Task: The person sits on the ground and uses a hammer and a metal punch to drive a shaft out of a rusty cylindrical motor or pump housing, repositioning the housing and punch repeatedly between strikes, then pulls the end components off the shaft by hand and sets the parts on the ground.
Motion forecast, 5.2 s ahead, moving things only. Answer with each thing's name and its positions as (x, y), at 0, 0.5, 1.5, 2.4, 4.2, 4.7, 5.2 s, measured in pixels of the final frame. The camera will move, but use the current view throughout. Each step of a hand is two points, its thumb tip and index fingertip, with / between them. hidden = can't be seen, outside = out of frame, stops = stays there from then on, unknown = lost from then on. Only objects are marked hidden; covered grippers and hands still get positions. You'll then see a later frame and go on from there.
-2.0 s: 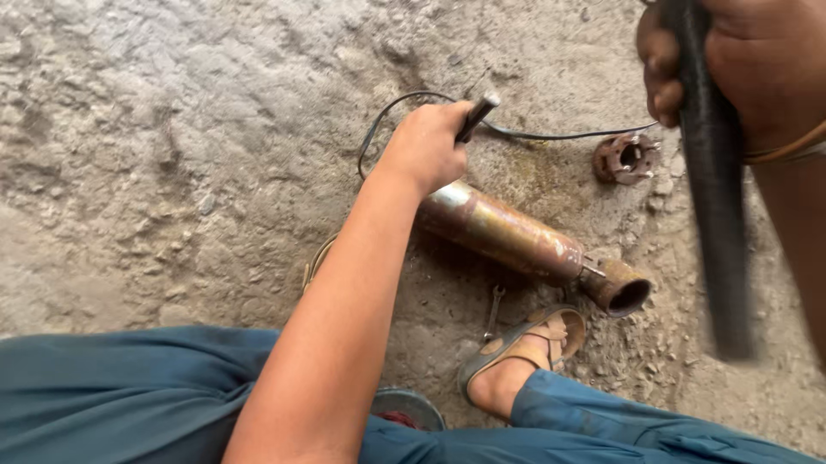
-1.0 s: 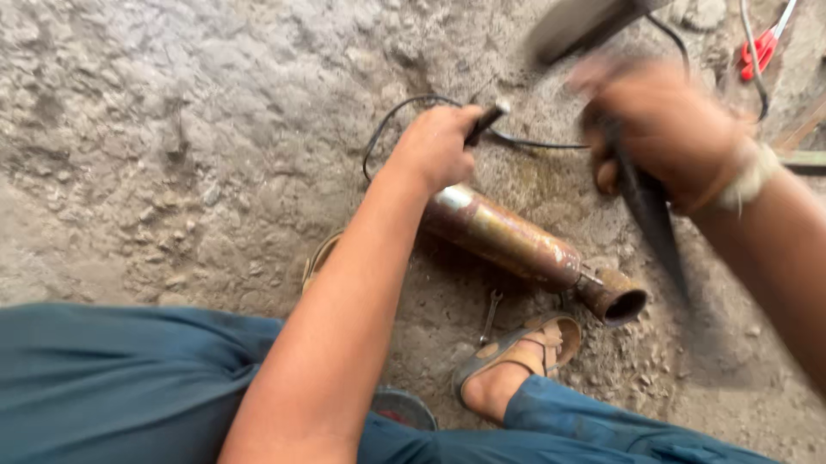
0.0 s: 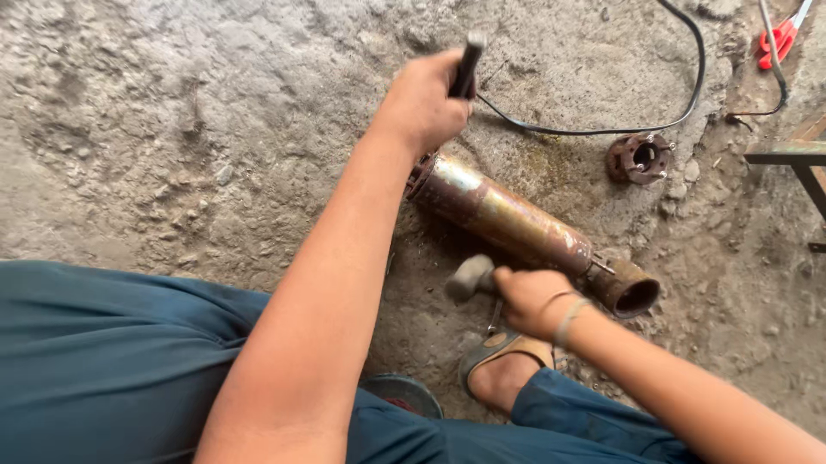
hammer with black handle: (497, 286) (505, 324) (566, 160) (628, 89) (491, 216) (518, 200) (610, 109)
metal punch: (462, 77) (476, 83) (343, 135) stops
rusty cylindrical motor housing with cord: (501, 219) (501, 219) (493, 212) (497, 214) (478, 216) (479, 211) (504, 192)
left hand: (461, 107)/(467, 97) (458, 107)/(471, 94) (499, 246)/(529, 210) (520, 242)/(536, 202) (524, 212)/(543, 208) (521, 248)/(534, 207) (525, 228)/(549, 180)
right hand: (514, 303)/(508, 281) (496, 333)/(491, 314) (537, 139)/(547, 147) (603, 73)/(585, 82) (484, 185)/(492, 196) (494, 185)/(507, 191) (608, 92)/(590, 117)

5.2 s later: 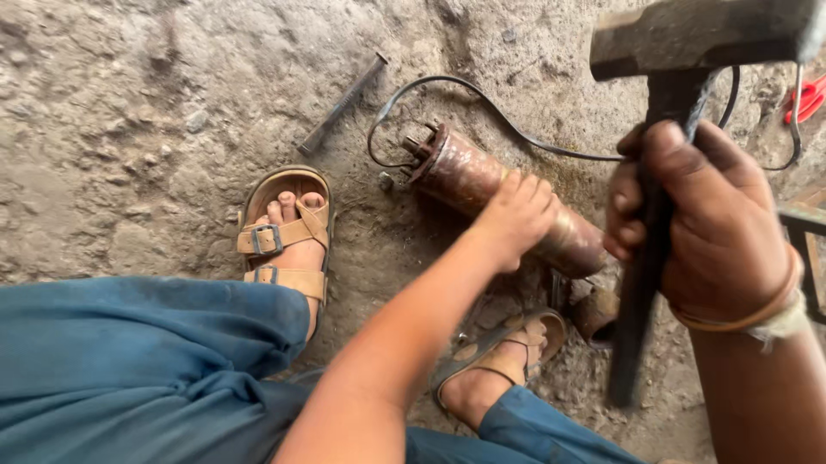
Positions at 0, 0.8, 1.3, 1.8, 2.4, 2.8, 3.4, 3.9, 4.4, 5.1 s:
hammer with black handle: (665, 155) (647, 119) (629, 146) (583, 191) (665, 174) (550, 247) (541, 357) (630, 373) (778, 417) (588, 342)
metal punch: (343, 104) (343, 104) (343, 104) (343, 104) (343, 104) (343, 104) (343, 104) (343, 104) (343, 104) (363, 80)
rusty cylindrical motor housing with cord: (506, 202) (505, 215) (501, 217) (490, 217) (501, 211) (505, 210) (504, 219) (499, 238) (498, 250) (491, 231)
left hand: (518, 242)/(553, 197) (551, 229)/(548, 208) (548, 231)/(545, 209) (554, 231)/(551, 210) (543, 212)/(536, 191) (541, 196)/(561, 190) (501, 246)/(535, 218) (470, 248)/(521, 194) (469, 216)/(486, 191) (367, 85)/(360, 65)
right hand: (670, 137)/(636, 158) (636, 132)/(614, 153) (609, 179)/(606, 184) (590, 200)/(580, 223) (613, 226)/(607, 214) (522, 224)/(523, 229) (522, 360)/(546, 348) (604, 368)/(635, 367) (782, 459)/outside (598, 365)/(622, 352)

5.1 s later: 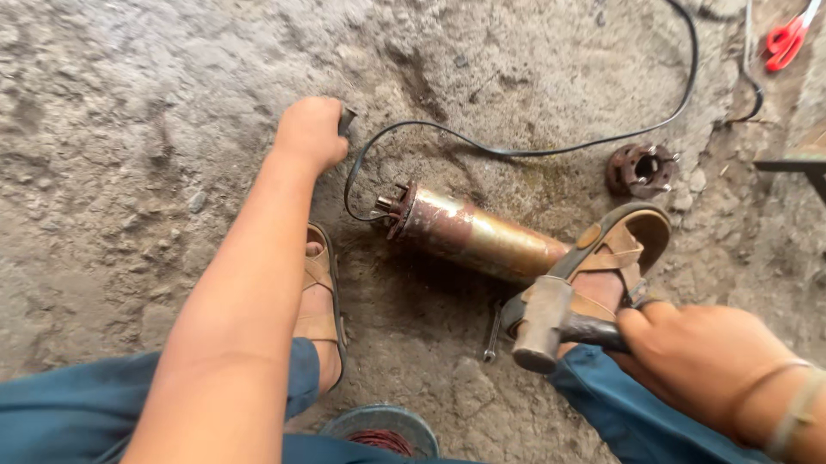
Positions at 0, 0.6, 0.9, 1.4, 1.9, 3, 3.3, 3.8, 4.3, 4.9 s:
hammer with black handle: (607, 334) (582, 313) (574, 303) (575, 301) (572, 302) (671, 284) (555, 249) (556, 228) (527, 232) (559, 217)
metal punch: (338, 131) (427, 167) (391, 137) (396, 186) (416, 186) (461, 213) (448, 203) (423, 184) (414, 172) (430, 188)
left hand: (344, 135)/(335, 118) (448, 100)/(459, 88) (423, 108)/(426, 120) (400, 119)/(402, 142) (461, 151)/(455, 168) (474, 203)/(459, 208) (469, 206)/(461, 188) (461, 176)/(434, 202) (456, 163)/(432, 191) (457, 176)/(446, 195)
right hand: (622, 356)/(644, 338) (590, 331)/(616, 322) (580, 316)/(602, 305) (583, 315)/(604, 305) (582, 317)/(603, 307) (632, 310)/(626, 289) (530, 264)/(540, 260) (524, 242)/(534, 248) (505, 253)/(533, 246) (526, 238)/(569, 235)

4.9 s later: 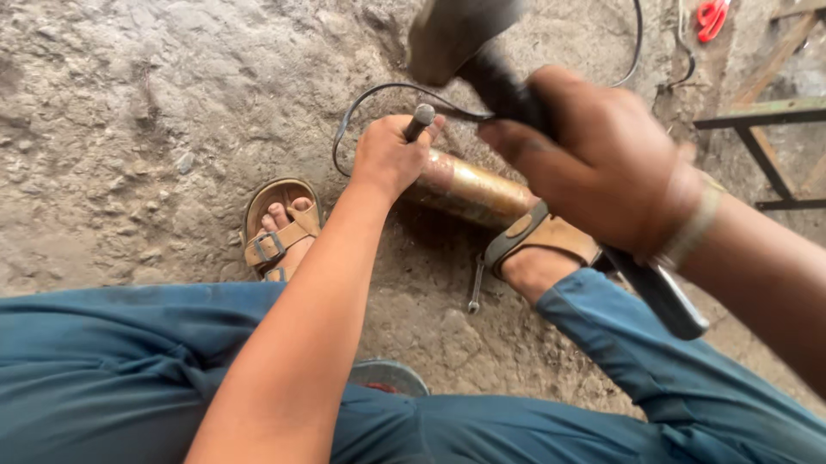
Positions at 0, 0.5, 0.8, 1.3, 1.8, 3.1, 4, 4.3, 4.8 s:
hammer with black handle: (529, 122) (632, 100) (515, 140) (522, 153) (588, 109) (514, 170) (582, 99) (512, 159) (548, 147)
metal punch: (413, 131) (409, 128) (422, 135) (420, 136) (425, 124) (406, 119) (399, 121) (422, 135) (419, 129)
left hand: (436, 125)/(426, 146) (437, 124)/(425, 148) (446, 125)/(431, 133) (439, 138)/(434, 133) (437, 132)/(451, 125) (427, 125)/(420, 149) (433, 120)/(414, 152) (435, 143)/(434, 148) (438, 135)/(445, 133)
right hand: (503, 141)/(538, 142) (591, 76)/(585, 86) (471, 132)/(496, 140) (504, 168)/(515, 155) (570, 125)/(573, 134) (496, 178)/(496, 173) (568, 136)/(568, 140) (494, 171)/(512, 171) (527, 165)/(539, 159)

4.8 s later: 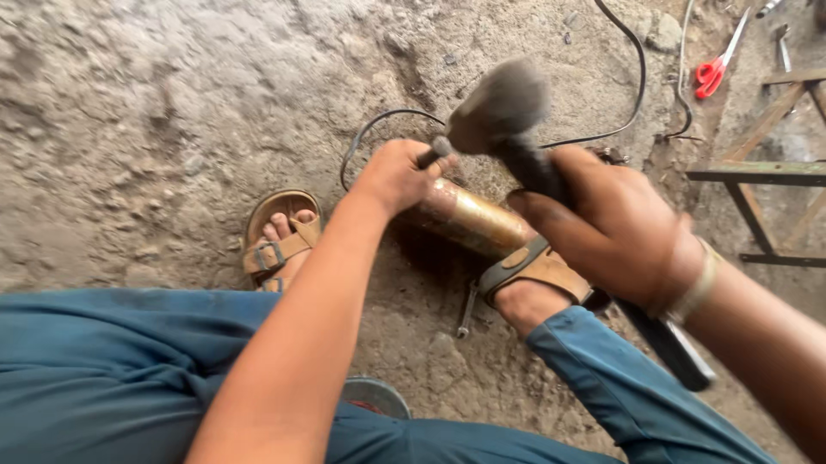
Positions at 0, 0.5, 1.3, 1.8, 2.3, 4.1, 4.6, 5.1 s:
hammer with black handle: (552, 193) (624, 164) (562, 237) (441, 295) (420, 323) (429, 343) stops
metal punch: (427, 157) (437, 157) (447, 178) (361, 103) (413, 159) (380, 296) stops
left hand: (445, 165)/(452, 163) (458, 171)/(436, 179) (458, 194)/(448, 181) (397, 89)/(394, 123) (421, 189)/(405, 182) (240, 155)/(241, 64) (349, 250)/(394, 169) (369, 247)/(395, 169)
right hand: (532, 208)/(543, 203) (599, 184)/(585, 179) (532, 233)/(557, 242) (456, 320)/(465, 306) (440, 348)/(435, 326) (452, 261)/(461, 203) (453, 267)/(451, 199) (455, 254)/(463, 193)

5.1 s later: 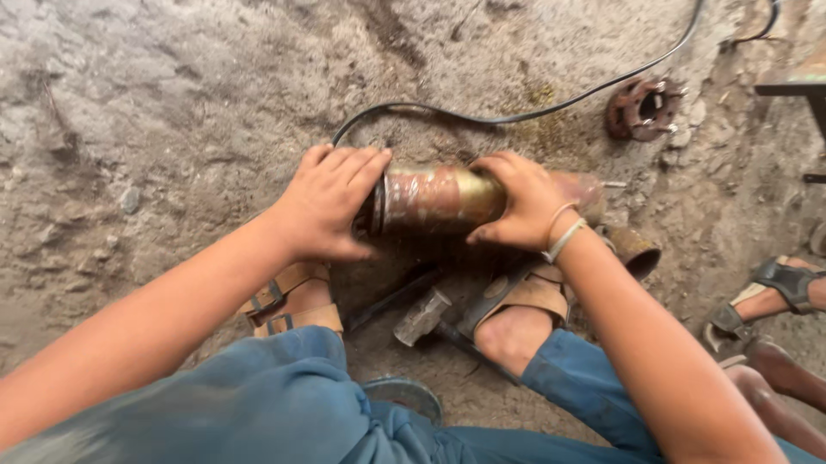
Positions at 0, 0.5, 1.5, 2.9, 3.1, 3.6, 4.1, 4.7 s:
hammer with black handle: (449, 334) (449, 334) (449, 334) (451, 306) (475, 303) (650, 221) (706, 198) (691, 193)
metal punch: (394, 298) (394, 298) (394, 298) (394, 124) (403, 125) (450, 130) (453, 133) (467, 154)
rusty cylindrical motor housing with cord: (483, 201) (483, 187) (477, 157) (520, 215) stops
left hand: (368, 250)/(383, 151) (368, 227)/(386, 152) (358, 213)/(384, 153) (414, 132)/(391, 119) (414, 133)/(397, 120) (452, 146)/(440, 129) (460, 149)/(448, 130) (451, 160)/(448, 146)
right hand: (470, 241)/(472, 164) (449, 237)/(436, 156) (459, 225)/(463, 153) (424, 299)/(440, 276) (450, 298)/(457, 271) (606, 233)/(588, 232) (627, 190)/(601, 191) (599, 172)/(622, 141)

